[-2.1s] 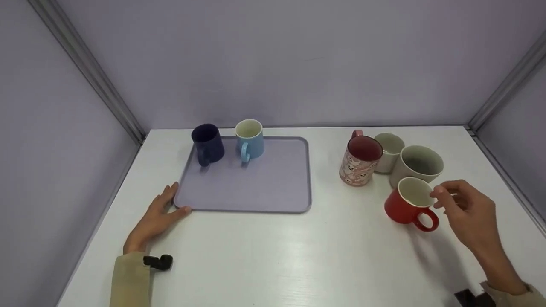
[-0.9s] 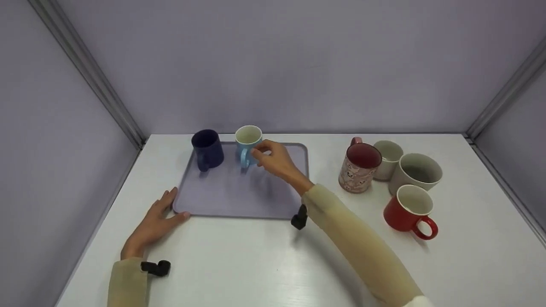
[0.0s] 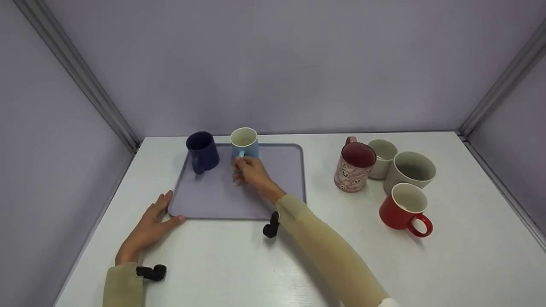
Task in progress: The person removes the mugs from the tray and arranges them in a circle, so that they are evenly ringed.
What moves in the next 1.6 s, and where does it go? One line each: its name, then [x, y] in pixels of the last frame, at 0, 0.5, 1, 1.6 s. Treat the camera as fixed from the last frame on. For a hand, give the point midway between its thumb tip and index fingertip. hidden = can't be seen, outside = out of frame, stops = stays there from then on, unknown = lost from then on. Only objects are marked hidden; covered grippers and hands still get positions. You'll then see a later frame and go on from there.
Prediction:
light blue mug: [245, 146] [247, 146] [256, 140] [284, 158]
right hand: [237, 161] [247, 160] [262, 158] [296, 179]

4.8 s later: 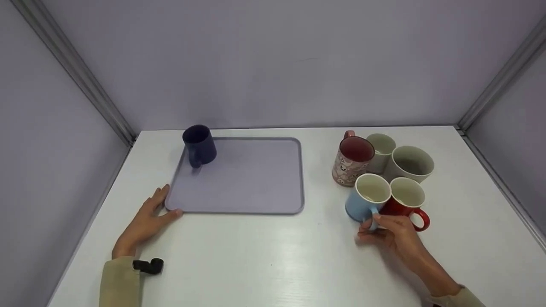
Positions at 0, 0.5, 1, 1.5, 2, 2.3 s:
right hand: [365, 218] [365, 219] [365, 221] [368, 221] [374, 204] [332, 192]

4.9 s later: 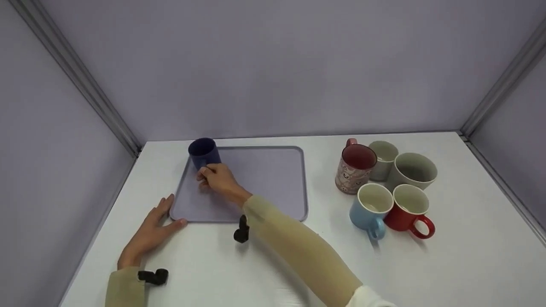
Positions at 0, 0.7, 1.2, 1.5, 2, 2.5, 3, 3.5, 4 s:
dark navy mug: hidden [227, 156] [258, 174] [283, 179] [310, 181] [325, 187] [333, 190] [339, 193] [339, 192]

